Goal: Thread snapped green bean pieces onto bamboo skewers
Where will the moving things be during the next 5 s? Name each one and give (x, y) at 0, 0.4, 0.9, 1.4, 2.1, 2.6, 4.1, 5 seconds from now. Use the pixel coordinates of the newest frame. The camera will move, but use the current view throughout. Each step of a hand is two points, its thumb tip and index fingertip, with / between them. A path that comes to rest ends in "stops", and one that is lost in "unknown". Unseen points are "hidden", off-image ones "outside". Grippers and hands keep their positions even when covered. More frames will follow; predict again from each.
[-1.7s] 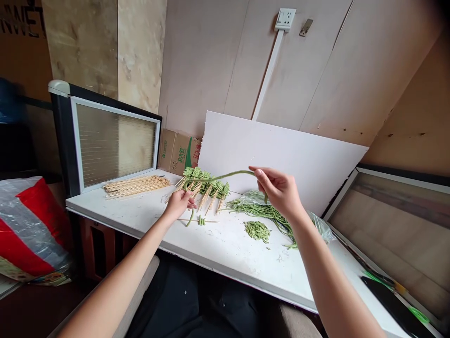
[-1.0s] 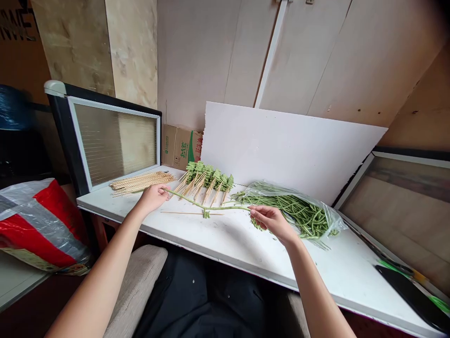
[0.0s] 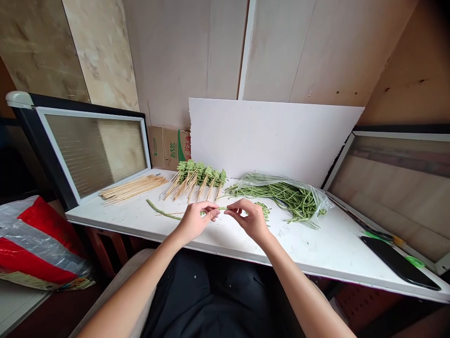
left hand: (222, 210)/(221, 210) (226, 212)/(224, 215) (222, 216)/(225, 222) (222, 214)/(223, 217) (224, 217)/(224, 216) (224, 217)/(224, 220) (229, 219)/(225, 205) (225, 216)/(226, 219)
right hand: (227, 212)/(227, 210) (231, 212)/(224, 214) (231, 213)/(225, 221) (224, 212)/(225, 216) (230, 216)/(224, 217) (223, 215)/(225, 218) (232, 214)/(229, 210) (226, 215)/(224, 217)

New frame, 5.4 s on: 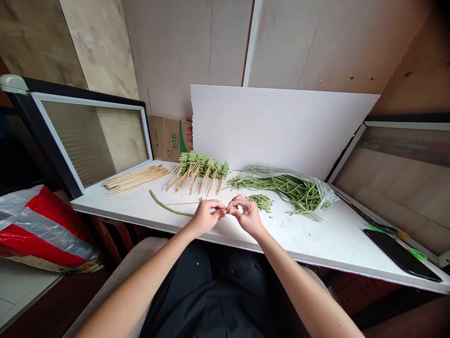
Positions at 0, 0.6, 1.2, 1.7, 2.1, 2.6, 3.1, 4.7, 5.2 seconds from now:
long green bean: (180, 213) (180, 210) (179, 214) (176, 210) (177, 211) (181, 209) (184, 205) (184, 206) (188, 204)
left hand: (226, 209)/(225, 216) (227, 205)/(227, 206) (222, 207)/(223, 217) (215, 202)/(219, 206) (219, 204)/(227, 194) (225, 210)/(227, 201) (224, 207)/(227, 212) (218, 207)/(226, 199) (225, 210)/(226, 205)
right hand: (226, 208)/(228, 210) (232, 205)/(226, 203) (232, 205)/(227, 211) (242, 196)/(241, 200) (234, 212)/(236, 212) (229, 206)/(227, 203) (228, 206)/(225, 205) (239, 200)/(243, 211) (228, 207)/(226, 206)

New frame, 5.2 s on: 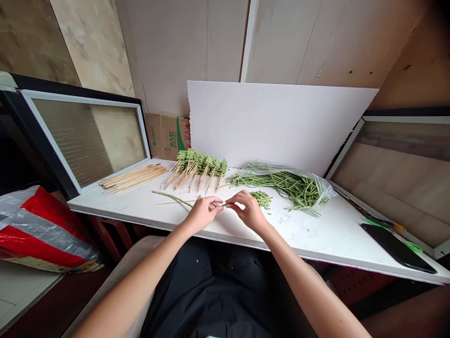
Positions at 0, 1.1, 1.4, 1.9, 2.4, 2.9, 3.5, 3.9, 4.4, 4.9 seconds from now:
left hand: (223, 208)/(224, 203) (225, 206)/(227, 212) (220, 203)/(225, 204) (225, 207)/(227, 215) (222, 205)/(226, 212) (218, 204)/(228, 206) (220, 200)/(223, 202) (221, 200)/(224, 200) stops
right hand: (227, 205)/(224, 204) (229, 205)/(227, 209) (226, 205)/(225, 202) (230, 203)/(225, 208) (227, 202)/(227, 205) (227, 201)/(227, 203) (253, 184)/(251, 185) (246, 191)/(242, 197) (239, 200)/(244, 208) (227, 205)/(225, 206)

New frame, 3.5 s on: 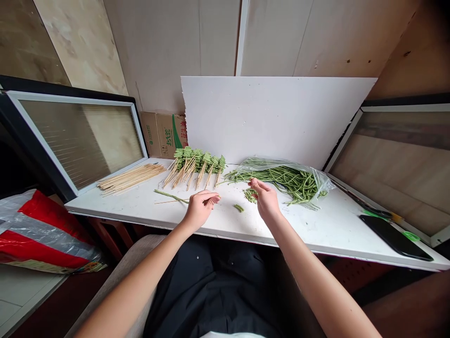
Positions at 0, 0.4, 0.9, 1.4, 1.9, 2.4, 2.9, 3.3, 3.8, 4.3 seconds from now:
left hand: (218, 197)/(221, 199) (219, 197)/(222, 197) (219, 201)/(224, 196) (222, 206)/(224, 196) (222, 206)/(224, 206) (225, 205)/(222, 217) (219, 201)/(219, 209) (216, 200)/(224, 197) (219, 203)/(223, 193) (217, 205)/(218, 205)
right hand: (250, 179)/(249, 181) (244, 187)/(240, 193) (238, 196)/(242, 204) (225, 202)/(222, 203) (223, 204)/(222, 203) (229, 200)/(223, 206) (255, 180)/(251, 184) (238, 200)/(244, 205) (227, 203)/(225, 203) (225, 204)/(224, 204)

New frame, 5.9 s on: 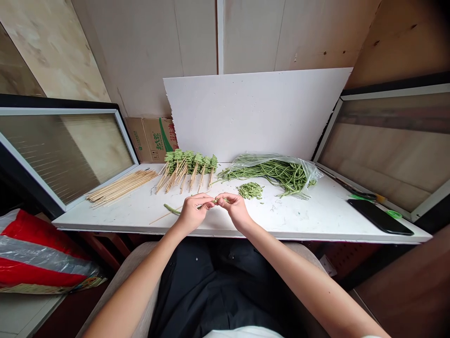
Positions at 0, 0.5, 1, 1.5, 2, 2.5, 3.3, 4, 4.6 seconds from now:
left hand: (212, 202)/(216, 204) (209, 202)/(215, 205) (208, 201)/(211, 202) (206, 202)/(214, 197) (211, 206)/(215, 192) (211, 205)/(213, 203) (211, 203)/(216, 207) (211, 203)/(213, 204) (209, 203)/(214, 202)
right hand: (216, 199)/(216, 200) (222, 192)/(222, 195) (234, 194)/(240, 197) (238, 187)/(239, 201) (213, 211)/(213, 204) (215, 205)/(214, 202) (215, 202)/(215, 203) (238, 196)/(243, 202) (227, 192)/(230, 201)

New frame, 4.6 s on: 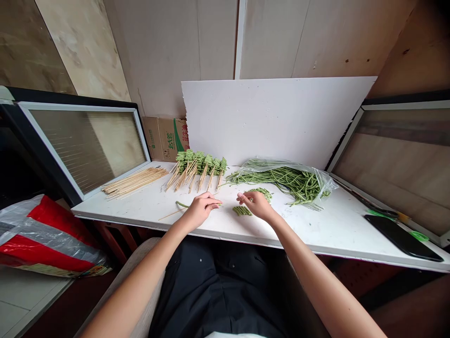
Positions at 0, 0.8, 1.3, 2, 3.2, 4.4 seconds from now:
long green bean: (187, 207) (208, 206) (209, 205) (210, 201) (213, 195) (213, 193)
left hand: (218, 204)/(223, 204) (219, 205)/(220, 205) (220, 205)/(222, 207) (217, 201)/(219, 201) (216, 196)/(215, 195) (214, 195)/(213, 192)
right hand: (237, 195)/(238, 205) (224, 207)/(223, 204) (224, 205)/(221, 204) (223, 206)/(224, 197) (250, 186)/(232, 182) (250, 183)/(234, 181)

